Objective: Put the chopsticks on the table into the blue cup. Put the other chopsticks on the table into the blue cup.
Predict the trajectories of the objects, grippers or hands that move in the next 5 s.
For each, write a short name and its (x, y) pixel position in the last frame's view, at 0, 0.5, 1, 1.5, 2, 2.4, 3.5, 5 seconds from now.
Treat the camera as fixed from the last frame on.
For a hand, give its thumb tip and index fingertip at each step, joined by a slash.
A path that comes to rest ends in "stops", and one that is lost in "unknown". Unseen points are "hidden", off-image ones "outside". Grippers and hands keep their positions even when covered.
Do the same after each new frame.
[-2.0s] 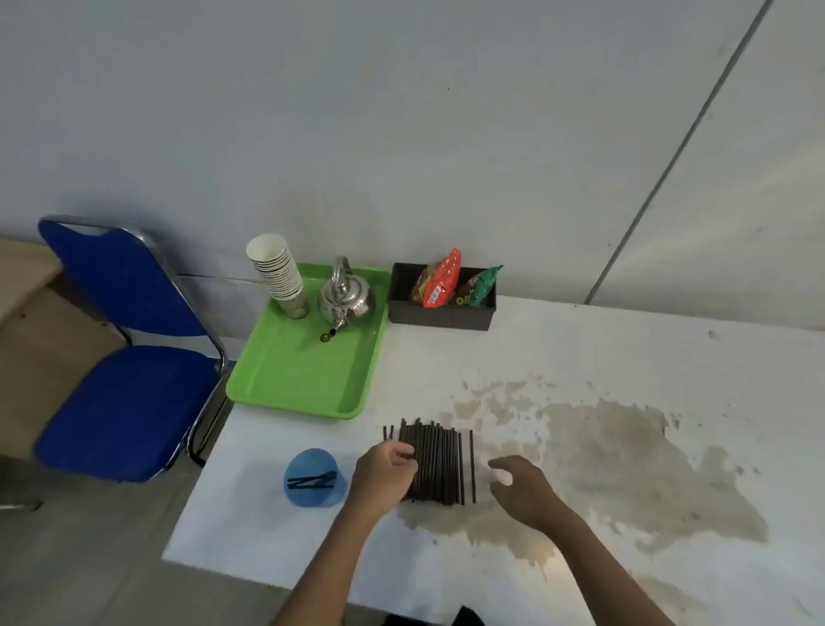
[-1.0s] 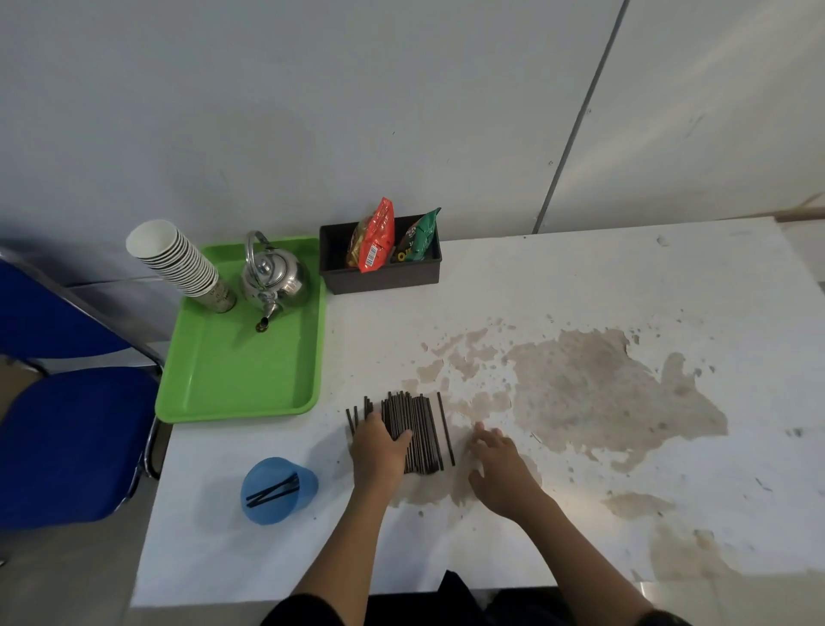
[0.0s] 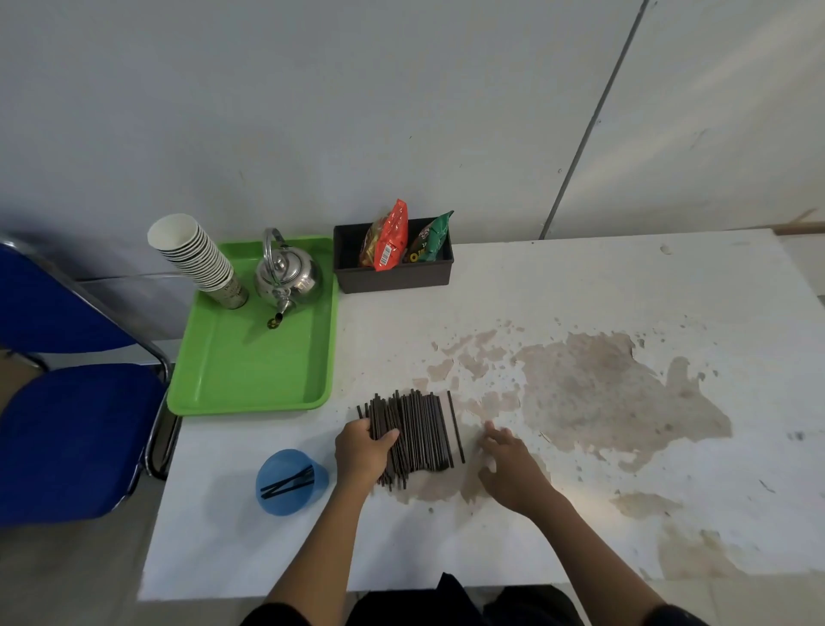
bunch of black chopsticks: (384, 432) (375, 393) (370, 372) (309, 390) (240, 460) (254, 475) (287, 480) (287, 480)
left hand: (399, 429)/(383, 445) (377, 384)/(386, 386) (369, 358)/(383, 353) (313, 370)/(323, 350) (231, 434)/(254, 407) (236, 455)/(249, 424) (234, 466)/(232, 431) (414, 420)/(393, 410)
right hand: (482, 466)/(479, 436) (417, 422)/(393, 423) (382, 411)/(363, 397) (347, 403)/(312, 404) (305, 462)/(309, 431) (303, 499)/(300, 445) (333, 465)/(340, 419) (483, 462)/(473, 424)

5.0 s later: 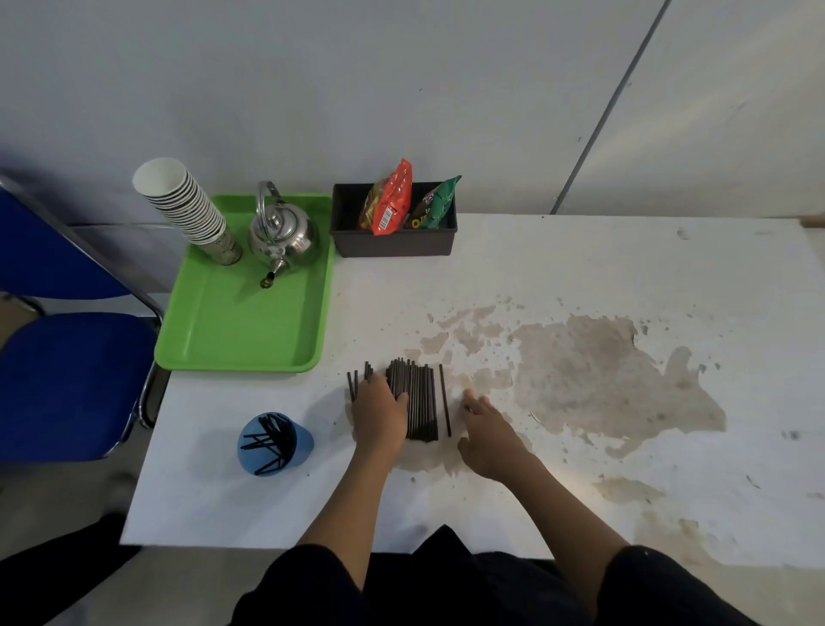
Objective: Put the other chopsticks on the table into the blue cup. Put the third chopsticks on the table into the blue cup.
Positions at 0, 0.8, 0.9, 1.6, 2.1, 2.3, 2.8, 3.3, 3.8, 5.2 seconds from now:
bunch of black chopsticks: (387, 390) (373, 391) (370, 388) (354, 324) (345, 319) (342, 320) (293, 338) (221, 426) (255, 436) (280, 435)
left hand: (403, 391)/(383, 380) (376, 389)/(370, 395) (372, 379)/(370, 389) (343, 304)/(352, 293) (341, 281)/(355, 273) (336, 292)/(355, 289) (290, 329)/(318, 319) (195, 407)/(229, 379) (228, 417)/(238, 389) (249, 439)/(247, 403)
right hand: (468, 437)/(463, 400) (467, 422)/(461, 397) (460, 415)/(452, 393) (406, 360)/(367, 355) (399, 334)/(348, 333) (384, 336)/(332, 334) (328, 344)/(271, 346) (271, 475)/(283, 404) (271, 461)/(273, 409) (270, 465)/(261, 428)

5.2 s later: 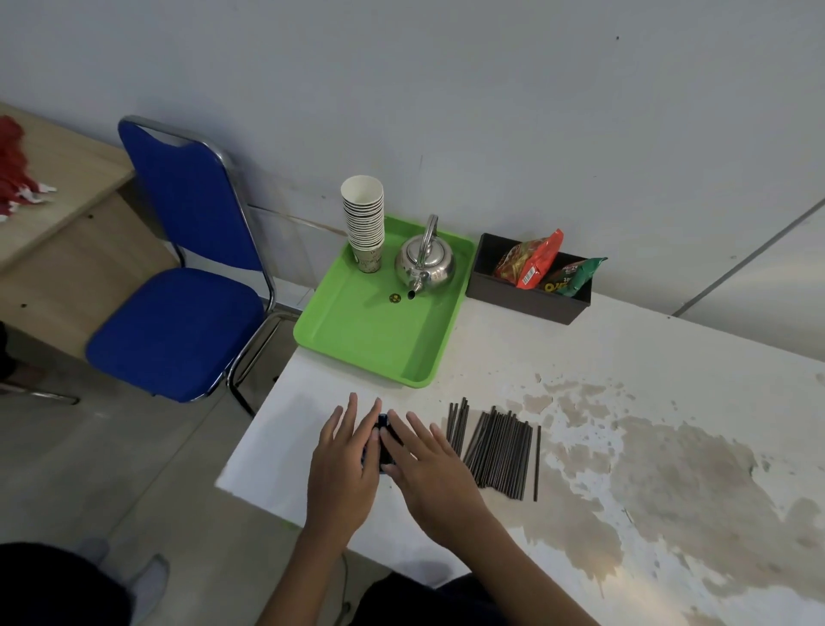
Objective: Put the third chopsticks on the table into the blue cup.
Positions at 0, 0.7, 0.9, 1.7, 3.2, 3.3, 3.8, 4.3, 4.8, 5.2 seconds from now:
bunch of black chopsticks: hidden (503, 441) (505, 440) (498, 436) (495, 347) (492, 349) (472, 347) (380, 339) (353, 416) (365, 422)
left hand: (375, 432)/(378, 399) (514, 447)/(488, 423) (534, 449)/(483, 421) (508, 435)/(492, 432) (508, 313)/(515, 292) (508, 317)/(523, 300) (492, 320)/(508, 317) (385, 313)/(407, 320) (350, 392)/(385, 385) (368, 404)/(385, 392)
right hand: (391, 462)/(386, 426) (569, 499)/(567, 457) (579, 515)/(567, 463) (582, 518)/(568, 462) (528, 373)/(487, 358) (523, 375)/(481, 357) (513, 361)/(469, 348) (438, 366)/(419, 362) (381, 475)/(401, 413) (380, 473)/(395, 418)

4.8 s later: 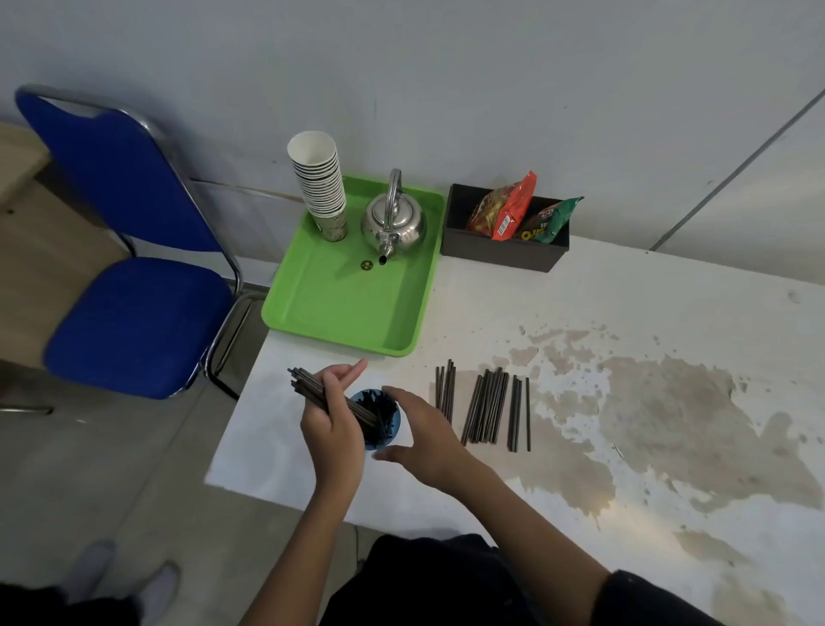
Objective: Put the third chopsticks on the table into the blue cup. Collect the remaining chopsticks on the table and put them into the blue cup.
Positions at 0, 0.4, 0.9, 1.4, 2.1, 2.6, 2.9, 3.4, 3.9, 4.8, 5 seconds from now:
bunch of black chopsticks: (334, 399) (349, 402) (371, 416) stops
left hand: (328, 374)/(363, 362) (349, 383)/(366, 368) (349, 396)/(353, 368) (348, 389)/(352, 356) (370, 378)/(362, 338) (491, 376)/(503, 375) (468, 391)/(449, 387) (506, 405)/(479, 387) (503, 401)/(482, 390) (501, 402)/(482, 408) (500, 404)/(480, 402)
right hand: (373, 453)/(385, 386) (371, 451)/(380, 393) (371, 451)/(381, 393) (370, 451)/(384, 391) (416, 421)/(442, 358) (537, 403)/(535, 391) (542, 411)/(543, 403) (532, 423)/(518, 410) (524, 415)/(508, 404) (524, 415)/(508, 412) (537, 418)/(517, 422)

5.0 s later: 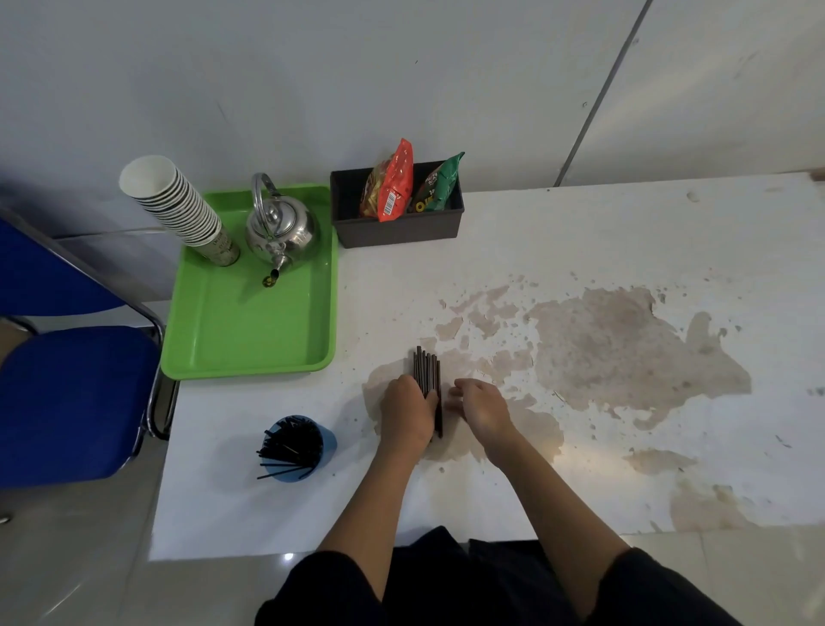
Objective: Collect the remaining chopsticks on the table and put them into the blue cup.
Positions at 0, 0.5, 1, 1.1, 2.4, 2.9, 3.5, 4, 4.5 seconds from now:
bunch of black chopsticks: (428, 390) (428, 384) (399, 396) (394, 392) (376, 396) (370, 400) (367, 401) (397, 394) (398, 389)
left hand: (432, 386)/(415, 389) (434, 387)/(420, 389) (405, 386)/(407, 391) (399, 384)/(403, 389) (379, 372)/(391, 361) (369, 376)/(381, 365) (369, 379)/(382, 369) (400, 368)/(419, 364) (395, 359)/(409, 358)
right hand: (466, 391)/(450, 400) (478, 406)/(466, 391) (471, 407)/(459, 392) (464, 407)/(458, 390) (434, 407)/(433, 420) (440, 412)/(433, 418) (427, 402)/(427, 415) (410, 392)/(412, 407) (399, 385)/(407, 397)

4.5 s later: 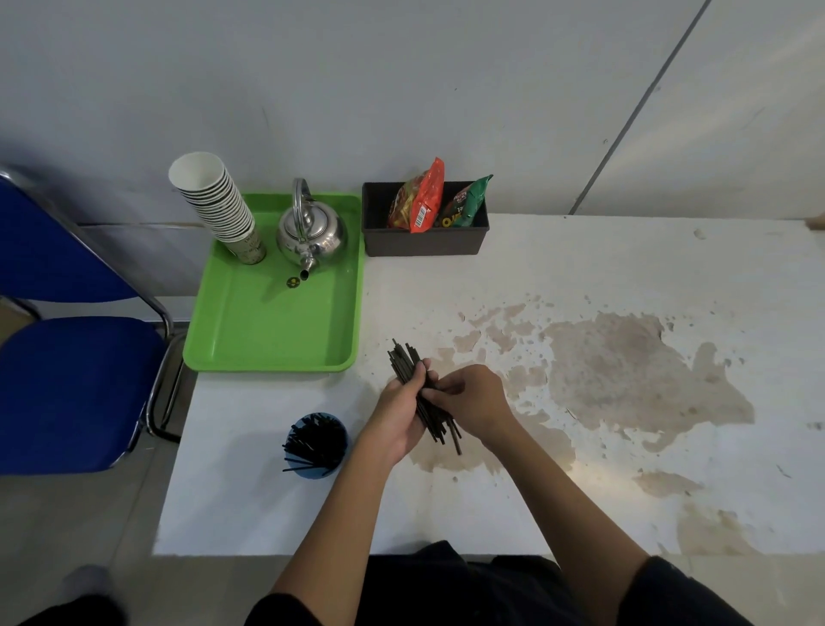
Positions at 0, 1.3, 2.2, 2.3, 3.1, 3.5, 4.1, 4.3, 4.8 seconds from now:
bunch of black chopsticks: (423, 394) (373, 379) (253, 393) (252, 386) (292, 350) (288, 348) (272, 352) (276, 365) (303, 383)
left hand: (421, 365)/(433, 365) (365, 352)/(376, 349) (236, 366)/(243, 360) (236, 358)/(243, 352) (294, 309)/(294, 325) (296, 307)/(310, 288) (290, 321)/(303, 299) (300, 336)/(318, 318) (341, 372)/(363, 379)
right hand: (425, 390)/(432, 402) (427, 381)/(417, 382) (323, 451)/(315, 432) (341, 425)/(328, 409) (361, 339)/(316, 351) (362, 335)/(294, 354) (358, 318)/(281, 345) (333, 307)/(318, 297) (323, 337)/(263, 317)

